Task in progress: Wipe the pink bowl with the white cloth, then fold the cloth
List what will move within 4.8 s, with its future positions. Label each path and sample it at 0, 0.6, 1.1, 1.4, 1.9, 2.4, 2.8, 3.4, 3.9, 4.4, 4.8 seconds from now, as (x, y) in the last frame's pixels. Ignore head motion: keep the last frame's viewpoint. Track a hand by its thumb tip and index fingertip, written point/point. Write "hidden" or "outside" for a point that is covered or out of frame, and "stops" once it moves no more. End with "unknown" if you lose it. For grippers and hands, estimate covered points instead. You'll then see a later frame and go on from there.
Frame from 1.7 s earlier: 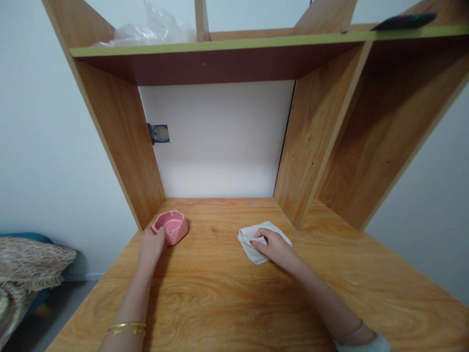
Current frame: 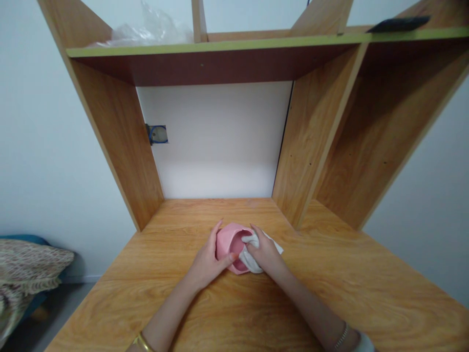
pink bowl: (233, 246) (235, 237) (230, 248) (228, 248) (235, 231) (234, 239) (233, 245) (242, 226) (237, 234) (232, 242) (234, 235)
white cloth: (254, 253) (250, 253) (248, 258) (249, 262) (249, 256) (250, 258) (251, 263) (254, 254) (251, 260) (250, 264) (251, 259)
left hand: (235, 255)/(221, 222) (239, 259)/(225, 225) (236, 261)/(224, 228) (232, 256)/(217, 224) (237, 254)/(223, 227) (234, 258)/(222, 226) (233, 262)/(224, 229) (242, 257)/(225, 225) (236, 260)/(227, 234) (231, 261)/(223, 227) (230, 248)/(216, 220)
right hand: (250, 245)/(248, 225) (246, 240)/(253, 218) (244, 244)/(250, 217) (244, 246)/(242, 222) (247, 238)/(252, 217) (244, 238)/(255, 215) (245, 243)/(249, 218) (254, 231)/(261, 211) (243, 236)/(258, 214) (242, 241)/(250, 217) (251, 236)/(256, 214)

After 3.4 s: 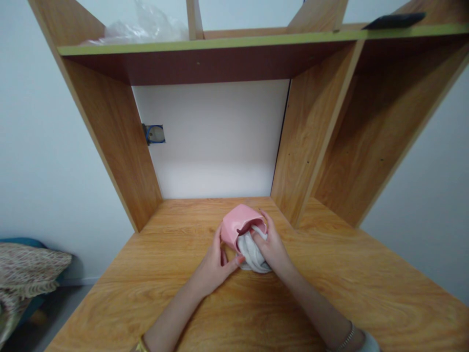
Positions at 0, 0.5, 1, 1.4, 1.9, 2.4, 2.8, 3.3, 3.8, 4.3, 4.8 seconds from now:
pink bowl: (241, 226) (236, 233) (231, 242) (233, 235) (234, 233) (232, 245) (233, 247) (233, 245) (234, 245) (233, 245) (237, 232)
white cloth: (253, 253) (251, 260) (250, 263) (250, 259) (250, 260) (253, 262) (254, 266) (253, 266) (253, 266) (252, 265) (252, 259)
left hand: (241, 257)/(224, 225) (236, 260)/(226, 234) (231, 261)/(221, 227) (229, 248)/(215, 220) (235, 253)/(219, 224) (233, 259)/(224, 225) (235, 263)/(227, 227) (234, 258)/(226, 225) (235, 258)/(227, 225) (233, 257)/(225, 224) (239, 257)/(222, 224)
right hand: (253, 231)/(259, 210) (242, 236)/(257, 213) (242, 241)/(249, 216) (250, 235)/(255, 213) (244, 238)/(255, 215) (246, 239)/(254, 214) (245, 246)/(248, 219) (245, 244)/(247, 220) (246, 243)/(247, 220) (246, 242)/(246, 220) (250, 234)/(252, 216)

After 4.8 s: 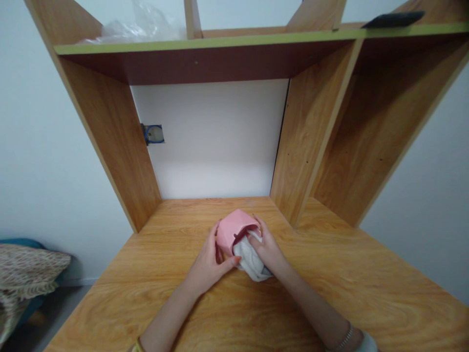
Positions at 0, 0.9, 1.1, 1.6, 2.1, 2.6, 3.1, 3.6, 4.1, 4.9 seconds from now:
pink bowl: (236, 232) (235, 240) (233, 242) (233, 234) (233, 234) (233, 243) (232, 238) (235, 232) (231, 240) (232, 239)
left hand: (238, 257)/(221, 224) (237, 261)/(226, 229) (233, 259)/(224, 229) (232, 250)/(216, 221) (235, 251)/(221, 225) (235, 255)/(225, 227) (233, 250)/(215, 221) (236, 250)/(223, 230) (234, 251)/(225, 234) (230, 249)/(218, 224)

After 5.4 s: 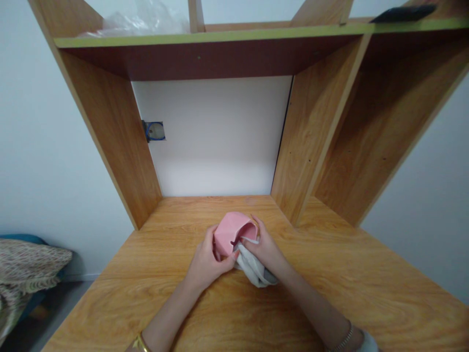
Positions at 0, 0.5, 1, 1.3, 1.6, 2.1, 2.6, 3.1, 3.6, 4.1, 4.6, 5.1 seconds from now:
pink bowl: (234, 234) (225, 246) (237, 231) (235, 234) (233, 238) (215, 229) (217, 226) (240, 232) (280, 220) stops
white cloth: (254, 264) (249, 271) (253, 264) (254, 265) (258, 262) (251, 262) (238, 279) (238, 279) (238, 279) (238, 279) (239, 281) (239, 266)
left hand: (236, 253)/(224, 229) (226, 252)/(220, 230) (234, 251)/(222, 224) (237, 251)/(225, 225) (236, 252)/(226, 228) (209, 227)/(209, 233) (205, 226)/(210, 234) (235, 245)/(229, 229) (226, 243)/(229, 240) (219, 237)/(225, 247) (233, 261)/(231, 269) (227, 238)/(224, 251)
right hand: (243, 238)/(251, 215) (241, 245)/(242, 219) (251, 236)/(256, 213) (244, 238)/(252, 215) (249, 235)/(258, 210) (250, 229)/(249, 222) (243, 235)/(240, 242) (253, 233)/(246, 228) (294, 220)/(291, 209) (294, 220)/(291, 214) (253, 228)/(248, 230) (242, 245)/(246, 259)

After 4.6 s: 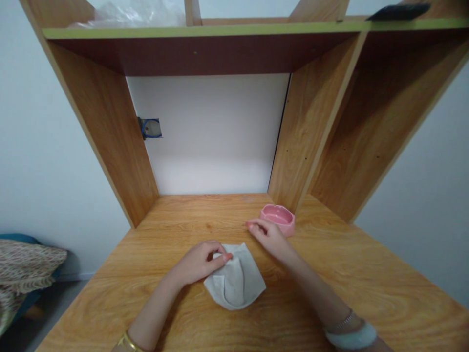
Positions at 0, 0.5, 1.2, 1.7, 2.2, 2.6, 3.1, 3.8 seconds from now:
white cloth: (235, 278) (236, 263) (247, 256) (249, 257) (254, 259) (252, 259) (252, 258) (270, 261)
left hand: (230, 258)/(228, 266) (224, 235)/(221, 249) (231, 254)/(234, 237) (231, 245)/(238, 246) (237, 249)/(235, 246) (234, 252)/(235, 241) (227, 267)/(233, 260) (230, 261)/(225, 263)
right hand: (250, 225)/(244, 227) (238, 243)/(243, 256) (249, 234)/(255, 243) (250, 231)/(250, 238) (253, 236)/(255, 244) (251, 235)/(249, 239) (255, 230)/(255, 228) (288, 255)/(290, 249)

